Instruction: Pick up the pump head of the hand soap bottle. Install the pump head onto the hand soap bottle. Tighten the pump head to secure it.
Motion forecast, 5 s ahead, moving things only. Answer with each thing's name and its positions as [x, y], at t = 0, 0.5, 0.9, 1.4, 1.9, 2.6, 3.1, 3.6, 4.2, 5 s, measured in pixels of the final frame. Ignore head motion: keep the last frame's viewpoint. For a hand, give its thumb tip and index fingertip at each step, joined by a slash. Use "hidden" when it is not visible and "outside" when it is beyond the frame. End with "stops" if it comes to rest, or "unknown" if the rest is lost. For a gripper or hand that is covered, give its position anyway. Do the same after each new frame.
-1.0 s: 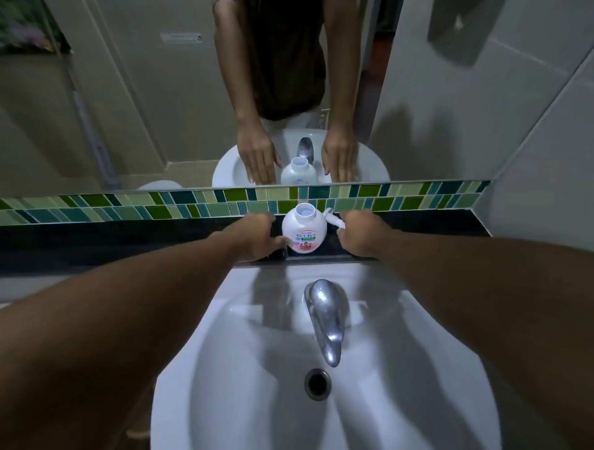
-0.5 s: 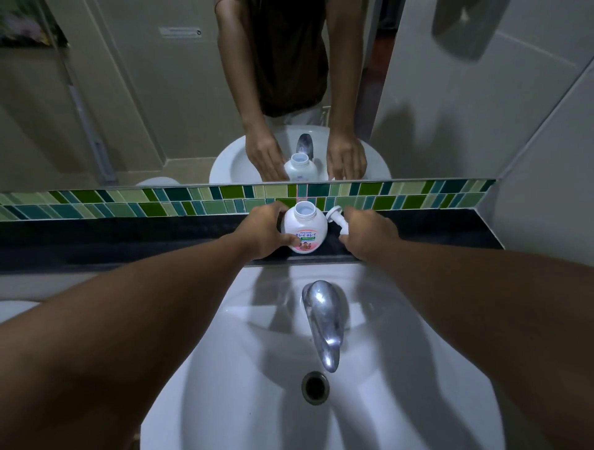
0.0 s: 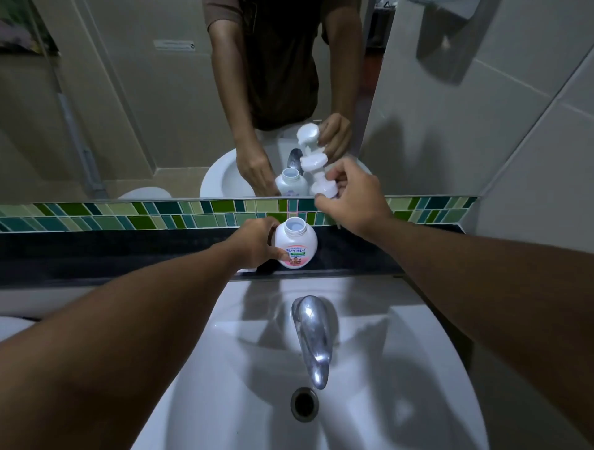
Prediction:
white soap pump head: [320, 178] [300, 171] [298, 200] [296, 213] stops
right hand: [317, 200]/[331, 184] [294, 193]/[296, 175] [291, 223]/[295, 201] [285, 235]/[297, 212] [295, 236]/[296, 217] [294, 233]/[294, 205] [282, 233]/[293, 197] [287, 240]/[298, 193] [286, 239]/[292, 213] [289, 235]/[295, 218]

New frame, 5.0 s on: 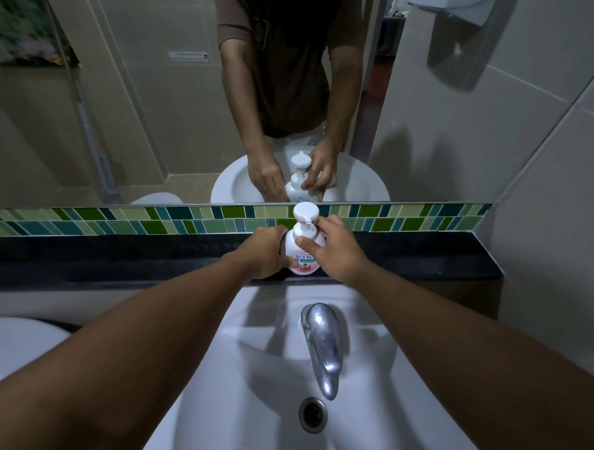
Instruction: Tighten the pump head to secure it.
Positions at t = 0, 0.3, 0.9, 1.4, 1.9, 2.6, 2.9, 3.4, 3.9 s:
right hand: [299, 241]/[305, 224] [294, 239]/[304, 223] [289, 242]/[307, 223] [310, 224]/[302, 195] [307, 228]/[305, 198] [297, 219]/[307, 193] [293, 224]/[310, 189] [310, 254]/[319, 223] [308, 253]/[317, 222]

